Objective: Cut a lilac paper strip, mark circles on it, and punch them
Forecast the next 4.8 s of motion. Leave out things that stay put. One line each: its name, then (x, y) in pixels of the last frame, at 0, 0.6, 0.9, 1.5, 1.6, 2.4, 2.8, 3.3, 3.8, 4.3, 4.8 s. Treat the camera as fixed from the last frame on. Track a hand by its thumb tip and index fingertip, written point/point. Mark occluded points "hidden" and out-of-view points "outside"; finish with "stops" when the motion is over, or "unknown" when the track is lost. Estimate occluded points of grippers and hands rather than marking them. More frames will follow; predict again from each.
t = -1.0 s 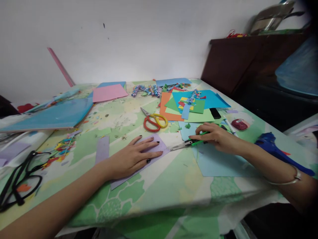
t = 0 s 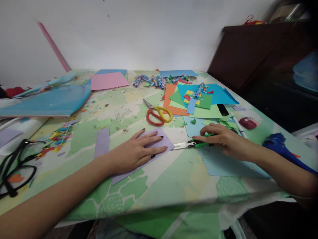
green utility knife: (205, 140) (196, 147) (191, 148) (186, 150) (185, 150) (188, 136) (186, 137) (177, 143) (166, 149) (163, 152) (167, 151)
left hand: (152, 155)/(168, 150) (152, 155)/(168, 150) (152, 155)/(168, 150) (149, 155)/(164, 151) (146, 157)/(160, 154) (134, 163)/(151, 153) (137, 159)/(153, 151) stops
right hand: (214, 140)/(191, 137) (213, 147)/(184, 144) (209, 149)/(180, 146) (203, 148)/(178, 147) (203, 147)/(179, 147) (201, 132)/(180, 132) (200, 133)/(179, 134) (197, 138)/(173, 139) (189, 144)/(164, 146) (185, 146)/(162, 149) (192, 147)/(164, 148)

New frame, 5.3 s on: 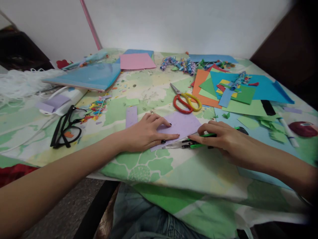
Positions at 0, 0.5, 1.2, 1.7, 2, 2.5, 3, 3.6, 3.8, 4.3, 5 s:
lilac paper sheet: (174, 128) (174, 128) (175, 130) (172, 131) (169, 131) (207, 92) (204, 86) (205, 99) (194, 119) (182, 130) (181, 130)
green utility knife: (203, 140) (191, 153) (253, 139) (280, 150) stops
thin lilac paper offcut: hidden hidden (177, 121) (174, 117) (162, 113) (155, 104) stops
left hand: (165, 141)/(180, 138) (165, 142)/(179, 138) (165, 132)/(165, 120) (156, 125)/(156, 125) (145, 123)/(150, 121) (147, 107)/(148, 101) (210, 113)/(205, 105) (186, 97)/(181, 82) (180, 107)/(179, 93) (183, 152)/(179, 149) (173, 141)/(168, 142)
right hand: (217, 141)/(187, 139) (208, 152)/(179, 149) (263, 148)/(254, 126) (205, 127)/(199, 118) (195, 124)/(195, 112) (246, 107)/(253, 91) (225, 116)/(238, 103) (239, 115)/(230, 110) (223, 125)/(211, 127) (198, 144)/(192, 147) (198, 137)/(198, 139)

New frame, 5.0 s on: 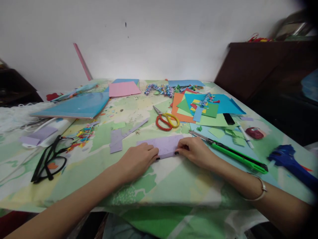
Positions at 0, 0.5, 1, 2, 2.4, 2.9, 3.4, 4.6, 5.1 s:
left hand: (157, 157)/(153, 159) (154, 157)/(149, 161) (151, 157)/(142, 162) (143, 158)/(133, 163) (142, 159)/(134, 164) (148, 166)/(157, 157) (143, 158)/(140, 163) (141, 158)/(136, 162) (163, 176)/(158, 155)
right hand: (178, 150)/(178, 152) (178, 150)/(182, 153) (179, 150)/(185, 151) (185, 150)/(191, 149) (184, 153)/(183, 153) (171, 170)/(160, 159) (185, 151)/(183, 154) (186, 152)/(180, 154) (180, 166)/(172, 153)

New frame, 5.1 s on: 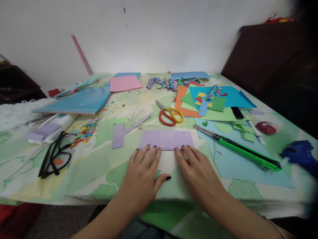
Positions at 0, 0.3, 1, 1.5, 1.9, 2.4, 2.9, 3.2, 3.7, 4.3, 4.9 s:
lilac paper sheet: (166, 139) (167, 140) (166, 141) (167, 141) (163, 149) (164, 148) (165, 147) (164, 146) (164, 145) (164, 146) (166, 148)
left hand: (167, 173)/(161, 151) (166, 179)/(162, 151) (165, 177)/(164, 151) (159, 176)/(155, 151) (148, 169)/(149, 161) (145, 159)/(145, 164) (146, 157)/(142, 162) (146, 158)/(139, 161) (145, 157)/(133, 160) (148, 161)/(153, 160) (164, 178)/(162, 162)
right hand: (185, 163)/(177, 149) (181, 165)/(168, 150) (188, 167)/(179, 152) (202, 169)/(191, 152) (193, 155)/(185, 147) (191, 151)/(187, 155) (191, 149)/(189, 151) (190, 147)/(188, 146) (188, 151)/(192, 146) (192, 151)/(197, 152) (195, 152)/(197, 154)

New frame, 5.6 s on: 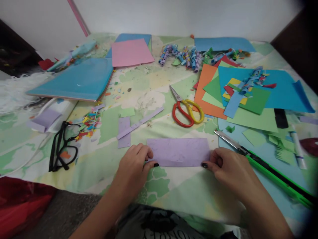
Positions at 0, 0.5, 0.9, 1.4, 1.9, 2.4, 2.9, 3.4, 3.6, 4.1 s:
lilac paper sheet: (178, 152) (179, 151) (178, 151) (177, 149) (176, 147) (173, 146) (174, 145) (171, 146) (169, 147) (174, 147)
left hand: (150, 159)/(150, 159) (159, 173)/(168, 167) (162, 181)/(167, 166) (166, 187)/(168, 166) (164, 188)/(167, 166) (162, 160)/(162, 159) (161, 158)/(161, 161) (157, 158)/(155, 160) (158, 157)/(148, 160) (151, 160)/(143, 161)
right hand: (207, 163)/(213, 167) (208, 163)/(212, 167) (208, 161)/(210, 160) (191, 187)/(176, 168) (189, 186)/(174, 165) (182, 161)/(176, 159) (186, 162)/(176, 162) (182, 155)/(183, 152) (181, 153)/(184, 150) (191, 157)/(192, 159)

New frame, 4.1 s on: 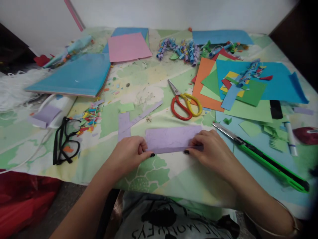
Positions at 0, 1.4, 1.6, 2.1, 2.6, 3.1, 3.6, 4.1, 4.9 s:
lilac paper sheet: (173, 139) (174, 140) (173, 139) (174, 139) (173, 139) (174, 139) (176, 134) (176, 138) (185, 142)
left hand: (151, 152)/(144, 153) (184, 185)/(176, 159) (192, 199)/(175, 156) (197, 198)/(177, 154) (195, 190)/(179, 152) (194, 191)/(180, 153) (172, 150)/(173, 152) (170, 152)/(171, 154) (169, 152)/(167, 152)
right hand: (190, 149)/(191, 150) (189, 145)/(187, 141) (189, 145)/(188, 143) (189, 147)/(193, 145) (195, 147)/(198, 144) (207, 151)/(196, 149) (185, 150)/(183, 152) (187, 153)/(187, 154) (206, 152)/(208, 155)

